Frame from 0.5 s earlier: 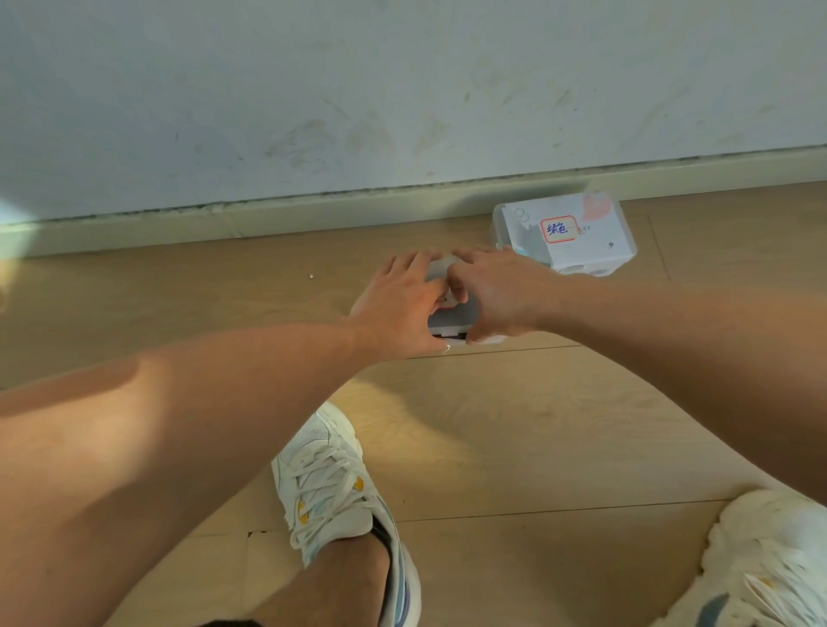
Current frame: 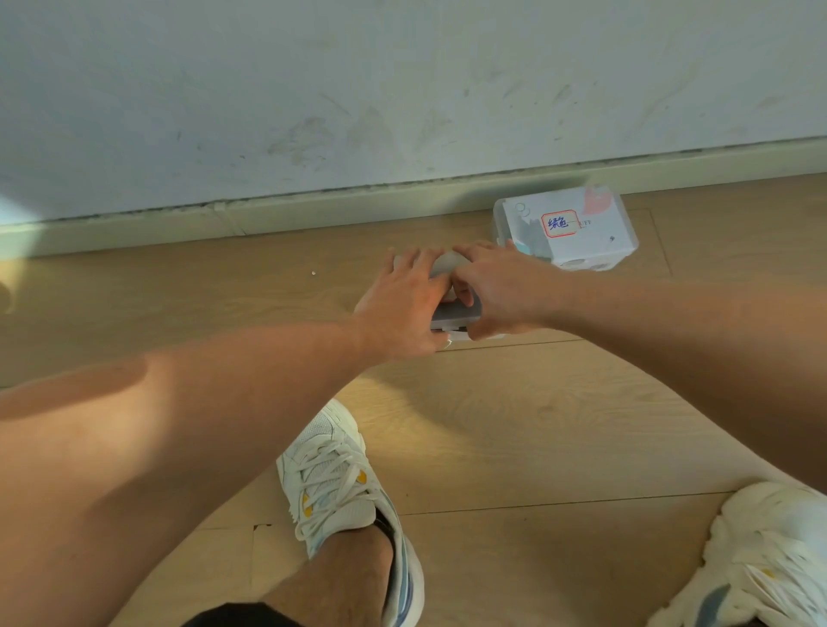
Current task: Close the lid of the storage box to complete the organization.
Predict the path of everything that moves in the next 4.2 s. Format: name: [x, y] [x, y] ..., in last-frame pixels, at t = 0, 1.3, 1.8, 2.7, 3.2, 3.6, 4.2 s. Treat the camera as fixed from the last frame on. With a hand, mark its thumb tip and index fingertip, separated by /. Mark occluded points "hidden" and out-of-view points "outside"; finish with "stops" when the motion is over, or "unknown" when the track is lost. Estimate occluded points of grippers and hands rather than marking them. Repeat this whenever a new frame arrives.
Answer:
translucent plastic storage box with black contents: [445, 293] [450, 295] [450, 295] [448, 279] [441, 279] [447, 279] [458, 276]
left hand: [453, 339]/[446, 287] [453, 335]/[437, 311] [453, 336]/[437, 299] [445, 290]/[421, 272] [439, 276]/[411, 257] [452, 297]/[416, 275] [469, 321]/[444, 281]
right hand: [472, 335]/[472, 307] [465, 329]/[458, 312] [477, 341]/[478, 316] [471, 308]/[475, 292] [461, 291]/[458, 281] [468, 296]/[479, 318] [511, 325]/[487, 283]

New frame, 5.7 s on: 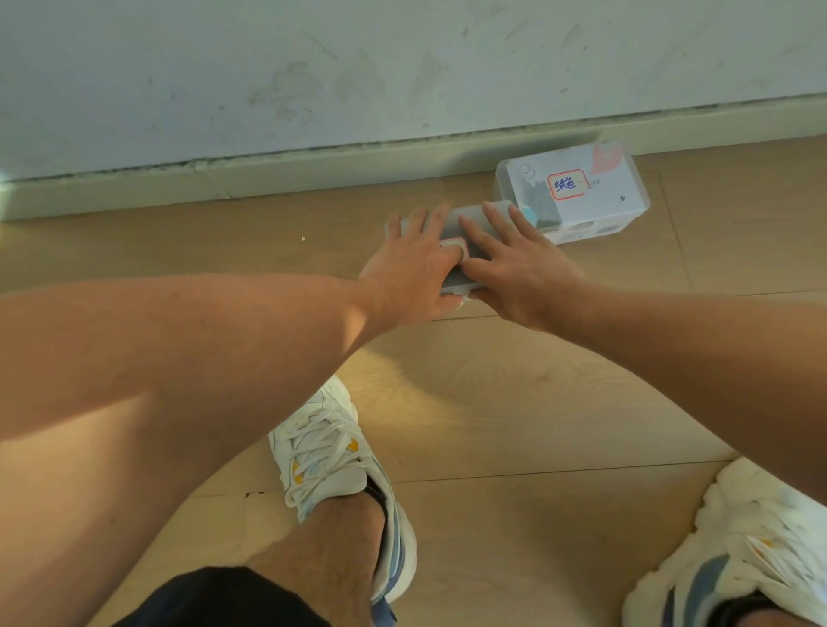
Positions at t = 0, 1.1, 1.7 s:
translucent plastic storage box with black contents: [455, 251] [453, 241] [437, 187]
left hand: [463, 296]/[447, 261] [448, 279]/[435, 222] [418, 219]/[424, 167]
right hand: [480, 296]/[476, 265] [462, 277]/[468, 250] [522, 220]/[569, 174]

